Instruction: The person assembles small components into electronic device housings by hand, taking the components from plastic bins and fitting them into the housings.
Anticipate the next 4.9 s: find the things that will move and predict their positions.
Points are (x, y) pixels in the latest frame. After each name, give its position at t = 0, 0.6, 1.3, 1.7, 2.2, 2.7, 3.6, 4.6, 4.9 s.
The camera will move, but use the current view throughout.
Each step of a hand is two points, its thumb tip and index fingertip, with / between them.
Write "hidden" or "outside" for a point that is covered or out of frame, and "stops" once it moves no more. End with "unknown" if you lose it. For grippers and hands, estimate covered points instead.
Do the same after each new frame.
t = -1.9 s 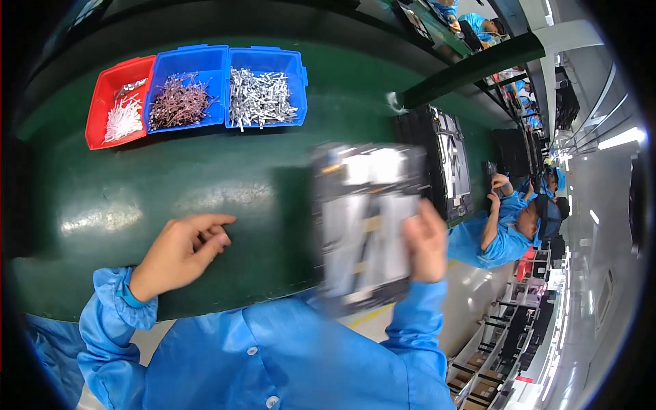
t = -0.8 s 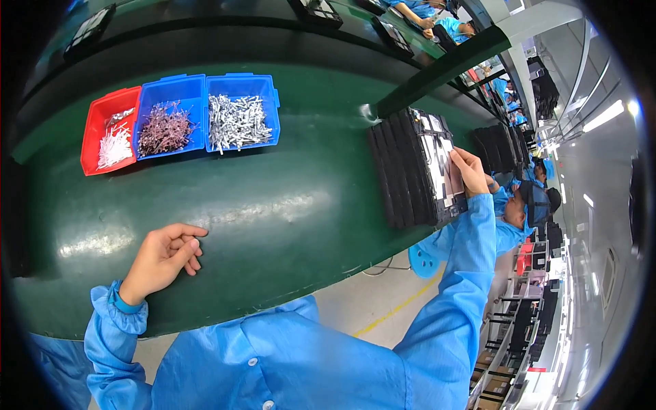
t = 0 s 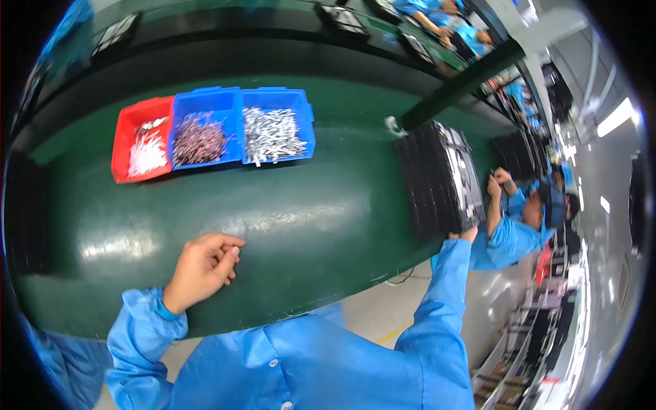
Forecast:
left hand: (236, 252)/(244, 247) (274, 287)/(284, 270) (303, 296)/(303, 289) (308, 276)/(304, 269) (300, 227)/(277, 229) (265, 222)/(257, 222) (201, 201)/(207, 211) (217, 194)/(213, 196) (220, 191)/(216, 193)
right hand: (474, 208)/(466, 201) (369, 250)/(382, 241) (387, 255)/(387, 248) (385, 258)/(388, 248) (338, 199)/(346, 172) (341, 109)/(348, 96) (346, 117)/(348, 110) (349, 102)/(351, 96) (231, 136)/(209, 120)

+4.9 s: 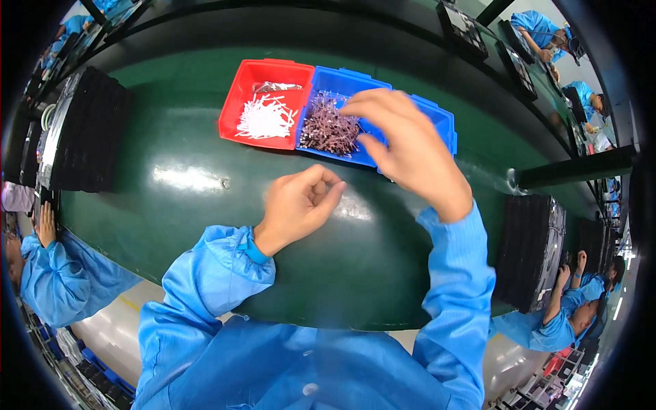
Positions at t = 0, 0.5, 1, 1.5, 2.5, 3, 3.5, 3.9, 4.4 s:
thin copper-colored cable: hidden hidden hidden hidden hidden (316, 147) (305, 174) (304, 177) (304, 181)
thin copper-colored cable: hidden hidden hidden hidden hidden hidden hidden (312, 157) (355, 232)
left hand: (338, 186)/(332, 187) (345, 188)/(339, 187) (344, 190)/(338, 189) (346, 192)/(339, 190) (303, 163)/(300, 153) (305, 153)/(306, 145) (294, 178)/(295, 170) (306, 167)/(301, 160) (352, 240)/(356, 242)
right hand: (375, 139)/(358, 112) (355, 142)/(321, 118) (349, 138)/(325, 116) (342, 148)/(320, 116) (438, 198)/(437, 195) (432, 199)/(430, 197) (432, 199)/(431, 196) unknown

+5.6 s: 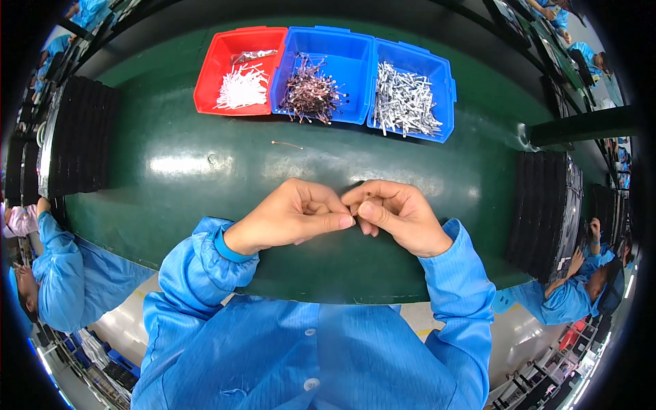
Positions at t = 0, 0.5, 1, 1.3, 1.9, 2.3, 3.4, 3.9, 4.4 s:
thin copper-colored cable: (356, 210) (365, 195) (351, 196) (350, 199) (354, 204) (352, 201) (352, 210) (352, 197) (368, 208)
left hand: (348, 221)/(344, 227) (345, 210)/(349, 205) (342, 201)/(351, 186) (339, 200)/(348, 189) (341, 208)/(351, 198) (341, 203)/(347, 190) (342, 209)/(347, 200) (328, 193)/(335, 186) (347, 204)/(350, 197)
right hand: (359, 205)/(351, 207) (366, 197)/(361, 198) (355, 205)/(353, 200) (356, 205)/(355, 198) (358, 208)/(360, 204) (358, 207)/(362, 201) (357, 213)/(361, 209) (367, 208)/(376, 202) (504, 112)/(521, 114)

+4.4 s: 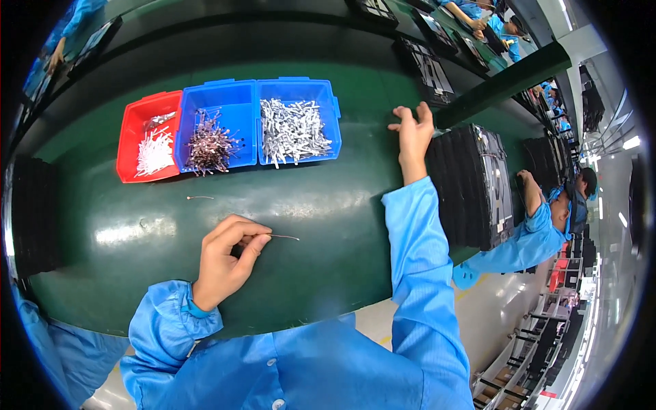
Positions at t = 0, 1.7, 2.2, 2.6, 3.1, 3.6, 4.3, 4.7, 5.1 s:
black tablet housing with silver panel: (427, 72) (352, 251) (335, 257) (295, 277) stops
thin copper-colored cable: (284, 237) (339, 255) (335, 245) (297, 281) (263, 273) (256, 265) (248, 253) stops
left hand: (264, 238)/(265, 232) (324, 261)/(323, 254) (322, 255)/(320, 247) (283, 286)/(283, 281) (255, 274)/(254, 265) (240, 271)/(237, 255) (239, 255)/(235, 255) stops
right hand: (402, 108)/(423, 104) (357, 328)/(331, 325) (361, 206)/(363, 187) (309, 225)/(308, 202) (275, 282)/(267, 260) (269, 269)/(267, 261) (265, 259)/(262, 256) (262, 260)/(261, 257) (260, 263)/(260, 258)

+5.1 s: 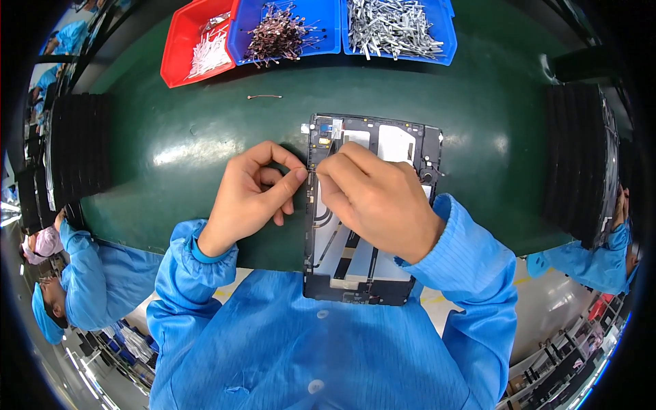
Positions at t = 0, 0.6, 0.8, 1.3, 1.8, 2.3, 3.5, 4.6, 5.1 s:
thin copper-colored cable: (312, 171) (312, 171) (312, 171) (321, 172) (333, 167) hidden hidden hidden hidden
small silver button strip: hidden hidden hidden hidden hidden (383, 57) (342, 141) (367, 113) (433, 171)
left hand: (303, 173)/(296, 172) (303, 170)/(296, 172) (303, 172)/(298, 172) (308, 173)/(301, 170) (321, 173)/(312, 164) (263, 102)/(262, 106) (303, 135)/(310, 133) (194, 81)/(206, 75) (301, 243)/(298, 183)
right hand: (331, 183)/(332, 177) (331, 183)/(332, 177) (332, 183)/(333, 176) (346, 181)/(348, 177) (350, 162)/(358, 156) (389, 68)/(395, 57) (347, 129)/(351, 127) (373, 117)/(371, 112) (433, 175)/(438, 174)

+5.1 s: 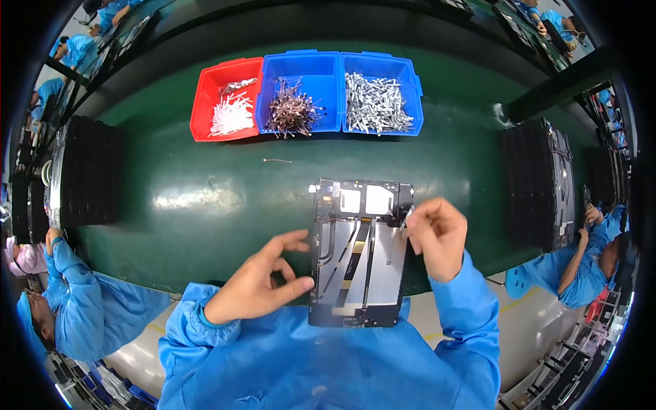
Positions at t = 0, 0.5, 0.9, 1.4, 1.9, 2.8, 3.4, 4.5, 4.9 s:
black tablet housing with silver panel: (360, 253) (365, 254) (359, 190) (338, 186) (341, 190) (342, 190) (343, 188) (349, 188) (355, 194)
small silver button strip: (408, 216) (409, 232) (465, 255) (389, 282) (387, 282) (388, 289) (389, 287) (400, 278) (403, 285)
left hand: (308, 279)/(303, 231) (359, 256)/(363, 244) (343, 250)/(341, 209) (342, 240)/(337, 201) (346, 239)/(332, 202) (349, 243)/(335, 203) (344, 249)/(342, 241) (348, 242)/(338, 200) (348, 243)/(340, 203)
right hand: (408, 219)/(412, 218) (417, 230)/(421, 229) (471, 254)/(466, 244) (398, 280)/(401, 276) (393, 281)/(398, 277) (396, 294)/(406, 289) (395, 287)/(402, 288) (394, 304)/(402, 224) (405, 265)/(400, 204)

